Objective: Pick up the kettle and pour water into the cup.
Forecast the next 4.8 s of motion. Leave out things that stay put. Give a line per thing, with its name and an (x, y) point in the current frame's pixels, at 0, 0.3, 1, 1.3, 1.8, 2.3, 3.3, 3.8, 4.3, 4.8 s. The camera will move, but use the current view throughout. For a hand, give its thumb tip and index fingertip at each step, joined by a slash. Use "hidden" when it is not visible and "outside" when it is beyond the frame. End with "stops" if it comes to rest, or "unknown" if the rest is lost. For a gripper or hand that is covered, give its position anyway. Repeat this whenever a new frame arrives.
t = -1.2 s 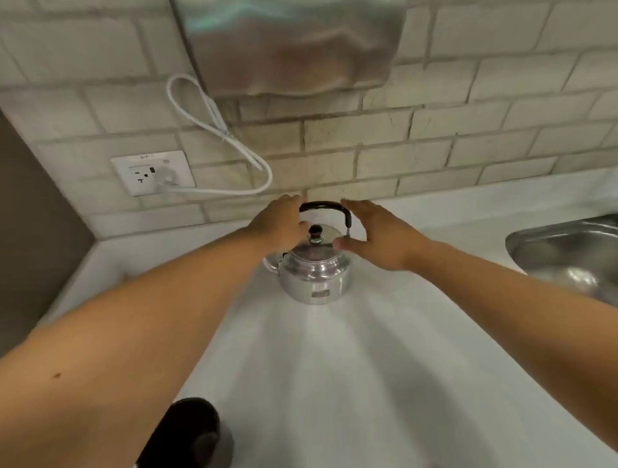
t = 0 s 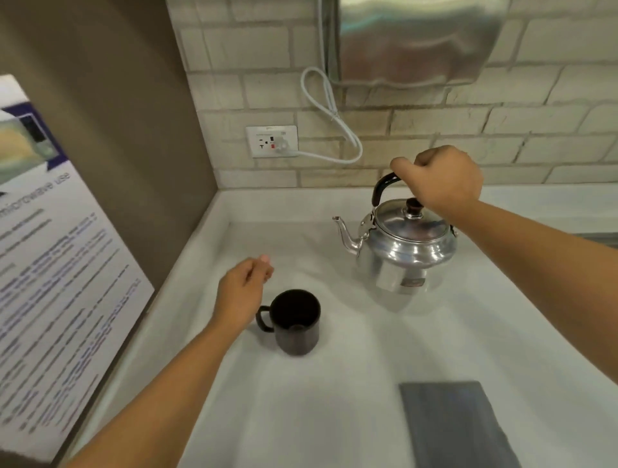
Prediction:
silver kettle with black handle: (406, 249) (402, 289) (391, 308) (388, 303) (386, 297) (390, 291) (391, 285) (394, 295) (392, 298) (408, 246)
left hand: (264, 256)/(273, 275) (265, 288)/(270, 318) (268, 294)/(267, 320) (269, 293)/(268, 318) (270, 292)/(268, 319) (269, 292)/(269, 319) (269, 292)/(267, 319) (269, 292)/(267, 318) (272, 298)/(268, 314) (419, 185)/(408, 179)
right hand: (400, 163)/(417, 185) (386, 203)/(412, 223) (344, 227)/(376, 243) (331, 228)/(363, 240) (321, 226)/(357, 235) (318, 225)/(356, 233) (315, 219)/(352, 225) (338, 217)/(375, 225) (364, 205)/(399, 222) (413, 149)/(426, 174)

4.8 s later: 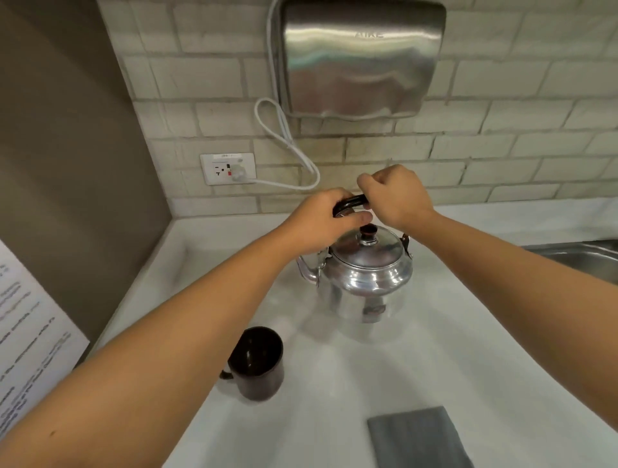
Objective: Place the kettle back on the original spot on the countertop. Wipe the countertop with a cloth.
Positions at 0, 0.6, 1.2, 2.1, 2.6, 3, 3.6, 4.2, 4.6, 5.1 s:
silver kettle with black handle: (365, 275) (352, 250) (345, 243) (343, 250) stops
gray folded cloth: (420, 446) (420, 446) (420, 446) (420, 446) (420, 446) (420, 446) (342, 421) outside (188, 390) outside
left hand: (371, 215)/(361, 208) (348, 203)/(344, 208) (344, 206)/(341, 207) (316, 214)/(314, 220) (325, 211)/(318, 214) (330, 302)/(327, 286) outside/(244, 436) outside outside outside/(129, 466)
right hand: (364, 179)/(377, 204) (366, 198)/(368, 204) (360, 200)/(361, 205) (357, 213)/(357, 212) (373, 212)/(373, 207) (391, 365)/(382, 356) (311, 444)/(305, 399) outside (154, 410)/(165, 368) outside

